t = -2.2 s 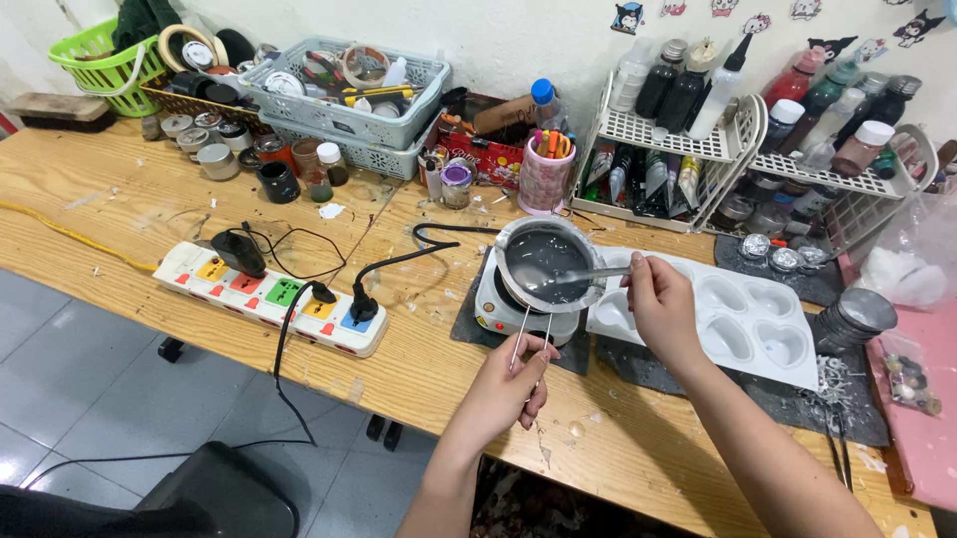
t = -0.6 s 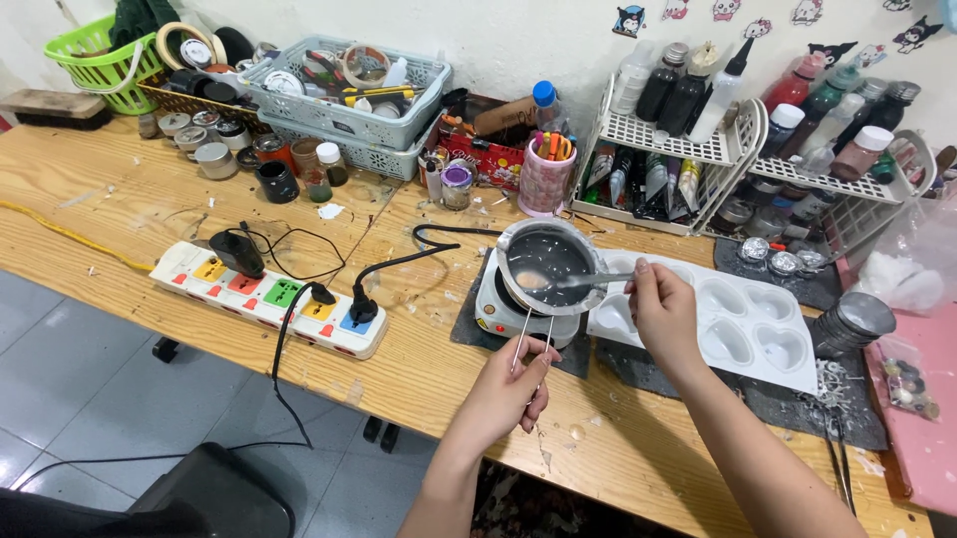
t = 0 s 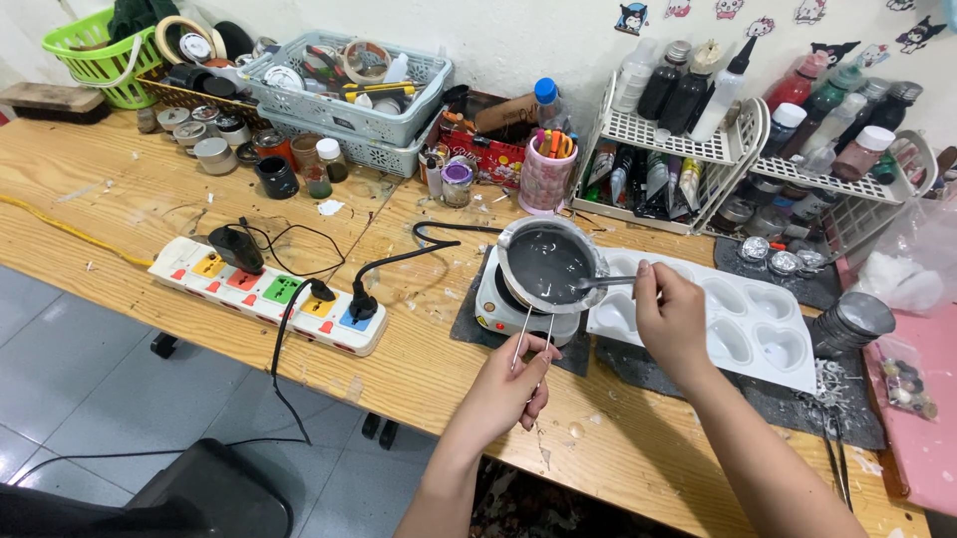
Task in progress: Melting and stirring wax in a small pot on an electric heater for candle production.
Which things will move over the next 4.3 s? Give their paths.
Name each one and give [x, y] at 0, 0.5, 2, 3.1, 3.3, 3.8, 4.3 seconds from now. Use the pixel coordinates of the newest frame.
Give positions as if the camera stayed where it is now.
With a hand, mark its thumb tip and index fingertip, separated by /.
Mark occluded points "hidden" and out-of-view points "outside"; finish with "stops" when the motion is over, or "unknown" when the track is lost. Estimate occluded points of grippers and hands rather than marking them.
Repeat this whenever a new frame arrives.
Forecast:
right hand: [638, 267]/[639, 295] [634, 268]/[640, 275] [639, 267]/[636, 292] [632, 272]/[645, 284] [636, 276]/[648, 301] [638, 271]/[649, 284] [628, 276]/[631, 312]

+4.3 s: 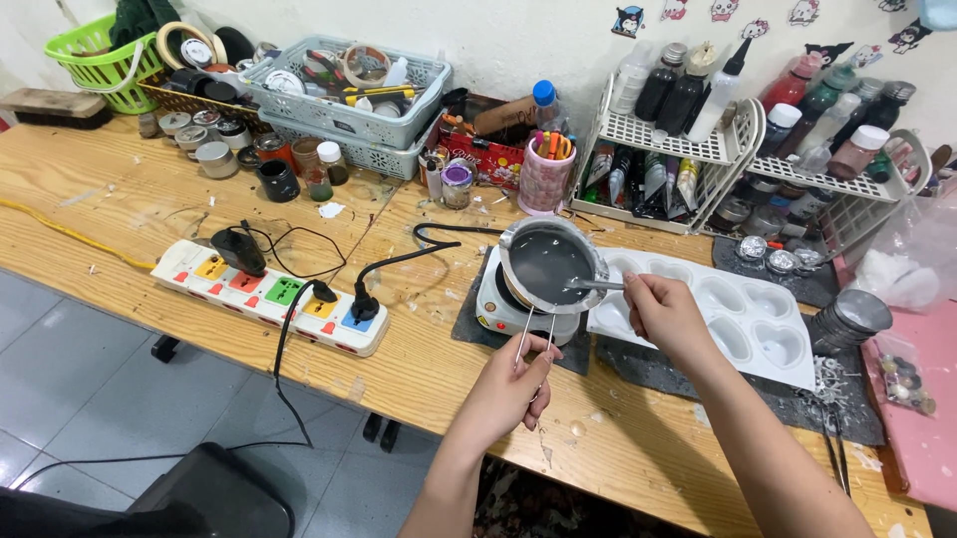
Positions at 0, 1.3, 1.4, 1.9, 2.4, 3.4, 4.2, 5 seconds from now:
metal spoon: [601, 285] [598, 268] [613, 275] [600, 283] [599, 265] [597, 278] stops
right hand: [627, 275]/[629, 311] [633, 279]/[648, 288] [638, 275]/[653, 293] [628, 273]/[636, 306] [629, 275]/[646, 281] [617, 267]/[633, 301] stops

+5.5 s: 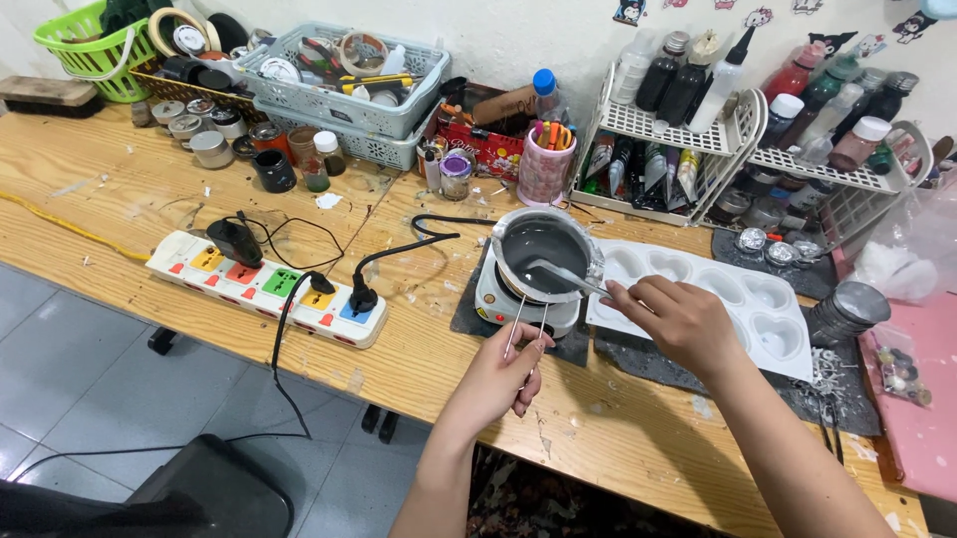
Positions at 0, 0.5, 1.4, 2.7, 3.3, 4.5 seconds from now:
metal spoon: [571, 278] [590, 268] [563, 242] [528, 222] [552, 235] [582, 213]
left hand: [541, 342]/[550, 345] [536, 339]/[545, 346] [548, 347]/[561, 340] [552, 352]/[561, 345] [544, 349]/[554, 344] [490, 327]/[515, 324]
right hand: [626, 305]/[606, 284] [626, 252]/[609, 257] [560, 204]/[570, 215] [516, 173]/[529, 184] [561, 218]/[558, 212] [637, 186]/[624, 195]

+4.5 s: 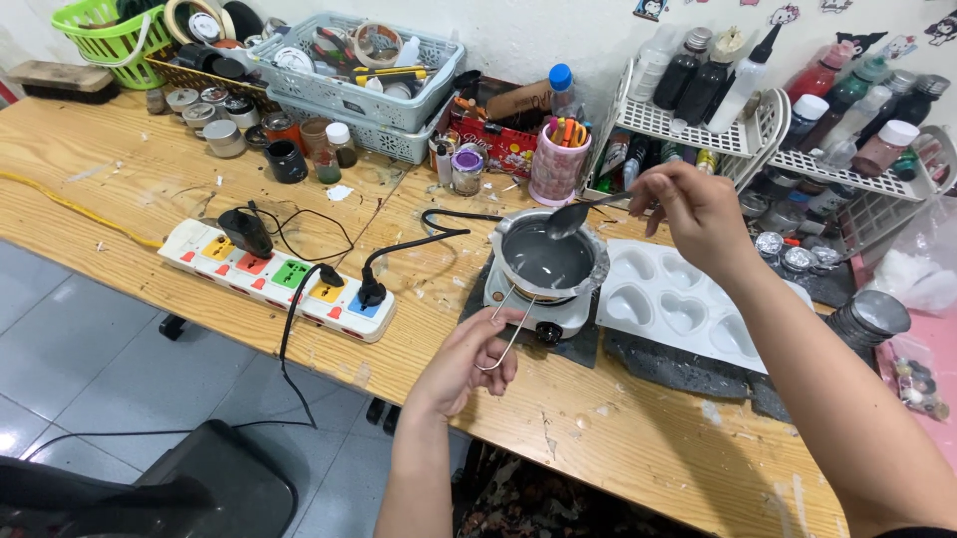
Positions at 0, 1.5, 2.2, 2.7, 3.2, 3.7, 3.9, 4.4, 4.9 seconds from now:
metal spoon: [595, 205] [615, 226] [607, 248] [603, 256] [590, 232] [590, 254] [606, 261] stops
white silicone heart mold: [703, 302] [703, 302] [703, 302] [703, 302] [703, 302] [703, 302] [703, 302] [800, 300] [831, 299]
left hand: [498, 319]/[524, 317] [474, 313]/[500, 300] [477, 312]/[504, 299] [480, 311]/[506, 299] [484, 312]/[509, 303] [487, 314]/[511, 306] [490, 317]/[514, 308] [484, 314]/[490, 298] [500, 313]/[486, 290]
right hand: [653, 178]/[639, 187] [694, 206]/[670, 214] [672, 234]/[654, 240] [648, 254]/[642, 258] [613, 240]/[614, 234] [619, 231]/[608, 239] [637, 250]/[626, 249] [635, 334]/[638, 304] [680, 291]/[687, 300]

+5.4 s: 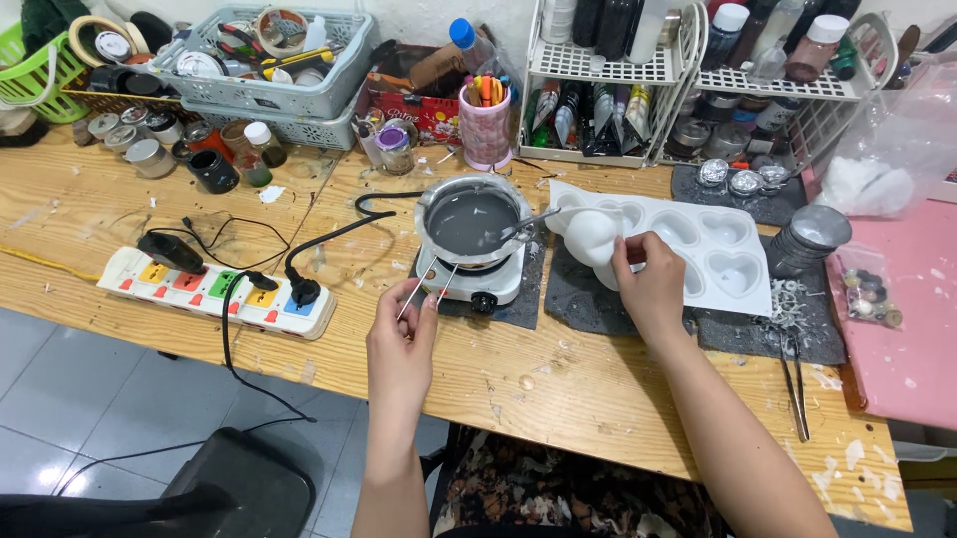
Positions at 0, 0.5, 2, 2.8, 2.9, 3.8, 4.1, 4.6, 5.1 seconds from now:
white silicone heart mold: [664, 247] [678, 241] [679, 230] [681, 232] [693, 237] [687, 240] [689, 242] [696, 245] [699, 240]
left hand: [432, 301]/[419, 286] [516, 340]/[493, 306] [652, 290]/[640, 239] [668, 296]/[648, 239] [658, 294]/[655, 251] [651, 308]/[636, 251] [649, 307]/[636, 252] [644, 310]/[634, 258] [656, 298]/[646, 251]
right hand: [616, 241]/[626, 253] [620, 242]/[631, 257] [542, 246]/[541, 237] [523, 211]/[520, 196] [563, 172]/[566, 160] [543, 213]/[528, 205] [543, 218]/[540, 210] [557, 185]/[554, 179] [518, 186]/[511, 181]

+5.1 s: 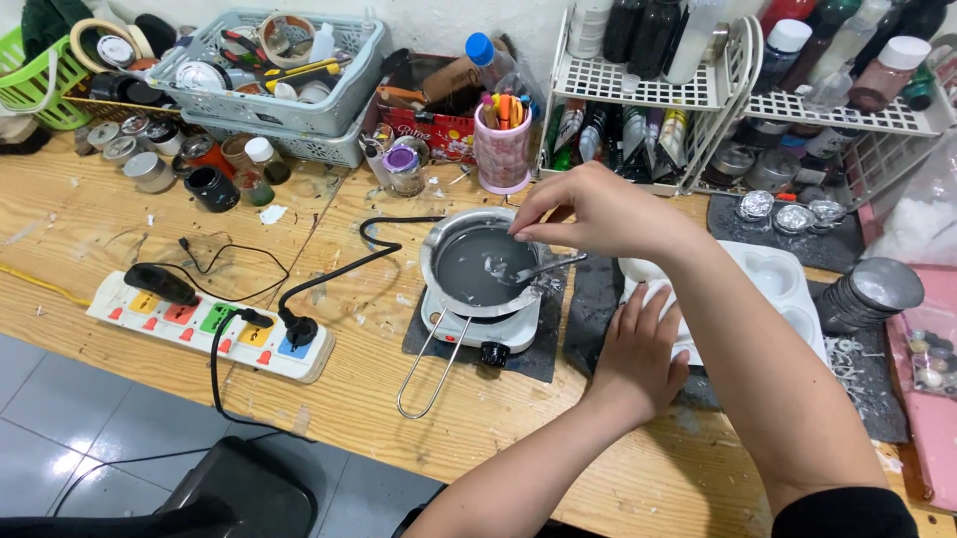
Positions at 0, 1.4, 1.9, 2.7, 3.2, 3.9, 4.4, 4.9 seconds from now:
white silicone heart mold: [737, 296] [701, 292] [681, 290] stops
small clear bag of colored pieces: [933, 363] [933, 363] [933, 363] [946, 345] [846, 328] [697, 376] stops
left hand: [683, 357]/[673, 302] [649, 323]/[652, 266] [693, 345]/[700, 315] [703, 348]/[704, 361] [683, 327]/[705, 335] [697, 348]/[687, 355] [686, 361]/[667, 367] [697, 333]/[723, 308]
right hand: [525, 240]/[517, 231] [752, 280]/[757, 268] [721, 357]/[722, 343] [914, 358]/outside [866, 333]/[886, 331] [715, 373]/[705, 373] [717, 355]/[709, 372] [693, 365]/[696, 383]

